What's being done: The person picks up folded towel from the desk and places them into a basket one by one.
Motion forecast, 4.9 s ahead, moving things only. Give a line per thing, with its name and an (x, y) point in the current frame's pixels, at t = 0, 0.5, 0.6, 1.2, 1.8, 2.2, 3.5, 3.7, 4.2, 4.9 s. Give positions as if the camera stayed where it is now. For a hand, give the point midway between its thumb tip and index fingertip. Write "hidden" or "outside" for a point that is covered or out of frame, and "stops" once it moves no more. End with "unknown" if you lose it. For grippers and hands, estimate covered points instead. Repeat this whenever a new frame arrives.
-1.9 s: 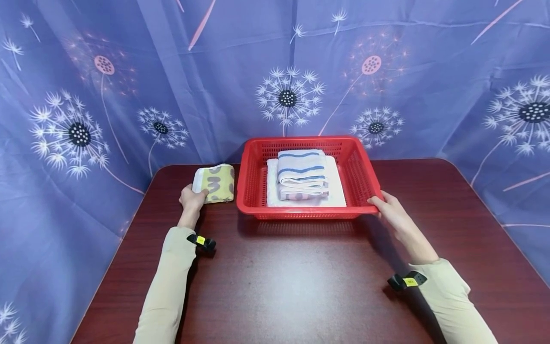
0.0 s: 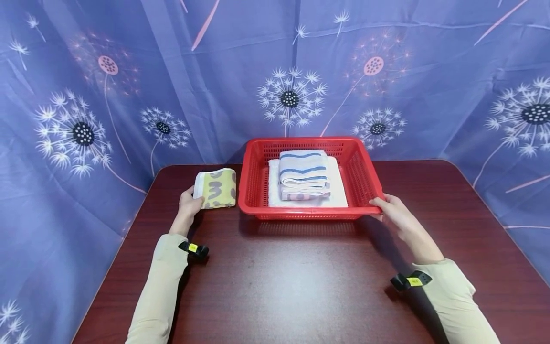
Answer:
folded yellow-green towel with gray pattern: (216, 188) (215, 191) (215, 191) (216, 197) (215, 199) (214, 204) (214, 209) (214, 210) (214, 211) (214, 215)
left hand: (202, 192) (202, 194) (203, 195) (202, 199) (202, 201) (202, 206) (200, 210) (200, 211) (200, 214) (200, 217)

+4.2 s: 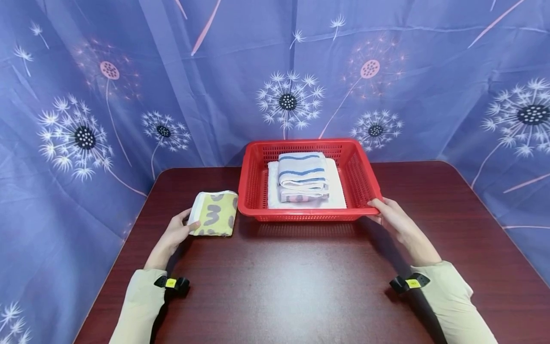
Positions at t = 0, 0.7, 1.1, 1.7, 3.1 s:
folded yellow-green towel with gray pattern: (214, 213) (214, 217) (214, 219) (214, 222) (215, 228)

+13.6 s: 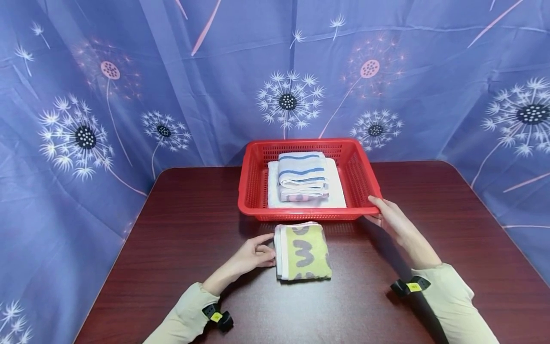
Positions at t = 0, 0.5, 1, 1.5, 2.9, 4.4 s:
left hand: (277, 246) (270, 242) (271, 240) (278, 244) (288, 236) (286, 231)
right hand: (370, 197) (381, 207) (359, 227) (337, 240) (324, 236) (327, 232)

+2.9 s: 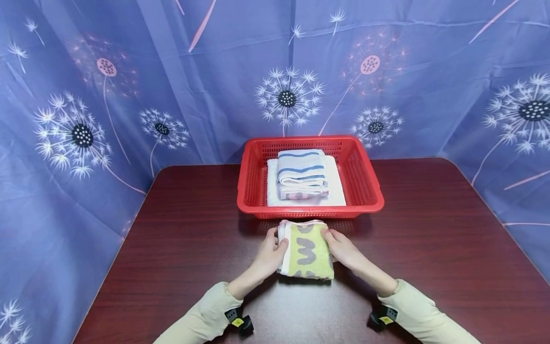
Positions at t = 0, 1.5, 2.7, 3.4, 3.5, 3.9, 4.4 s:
folded yellow-green towel with gray pattern: (304, 249) (306, 248) (309, 244) (310, 239) (310, 239) stops
left hand: (287, 235) (285, 230) (286, 226) (287, 222) stops
right hand: (323, 234) (326, 231) (329, 226) (329, 221) stops

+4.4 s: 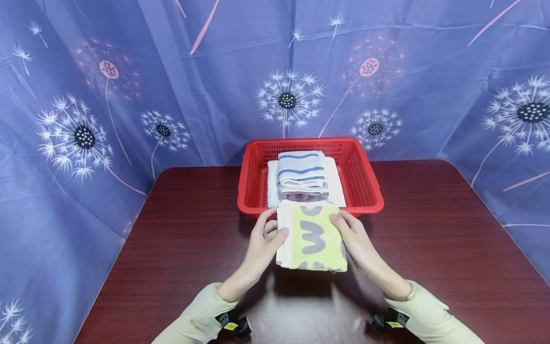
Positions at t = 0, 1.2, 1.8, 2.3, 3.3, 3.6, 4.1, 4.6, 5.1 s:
folded yellow-green towel with gray pattern: (310, 235) (309, 216) (309, 210) (307, 204) (307, 194) (306, 192) (306, 185) (305, 184) (305, 179)
left hand: (287, 220) (285, 209) (284, 206) (284, 203) (284, 194) (286, 190) (286, 186) (287, 184) (287, 181)
right hand: (331, 218) (331, 207) (330, 202) (332, 196) (331, 185) (332, 183) (332, 178) stops

